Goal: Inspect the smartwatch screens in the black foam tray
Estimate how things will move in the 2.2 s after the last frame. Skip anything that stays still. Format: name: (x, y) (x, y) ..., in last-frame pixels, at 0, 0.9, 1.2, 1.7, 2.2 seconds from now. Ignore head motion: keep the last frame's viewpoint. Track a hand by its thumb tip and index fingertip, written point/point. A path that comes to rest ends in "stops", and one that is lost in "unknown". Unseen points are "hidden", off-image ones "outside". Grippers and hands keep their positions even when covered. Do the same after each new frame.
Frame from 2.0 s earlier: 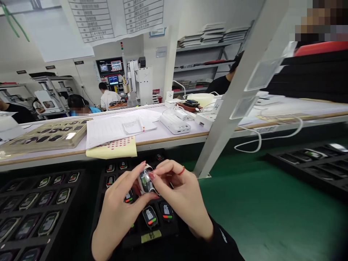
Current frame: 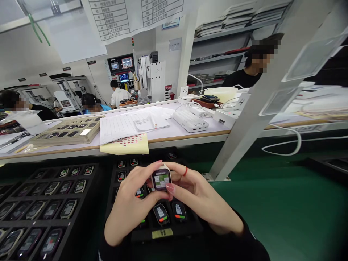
white-cased smartwatch: (162, 178) (156, 169) (171, 163) (148, 168) hidden
left hand: (166, 191)/(162, 163) (160, 193)/(145, 155) (126, 177)/(118, 152) (94, 171)/(94, 155) (101, 169)/(104, 154)
right hand: (164, 182)/(153, 165) (154, 178)/(152, 157) (164, 171)/(164, 153) (146, 173)/(146, 160) (141, 168)/(140, 157)

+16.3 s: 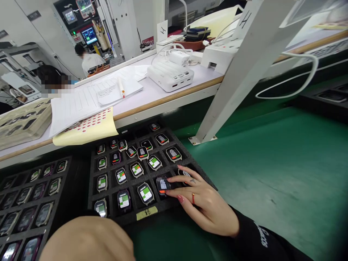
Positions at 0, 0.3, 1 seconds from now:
right hand: (180, 194)/(165, 196) (214, 168)/(194, 165) (194, 172)/(193, 150)

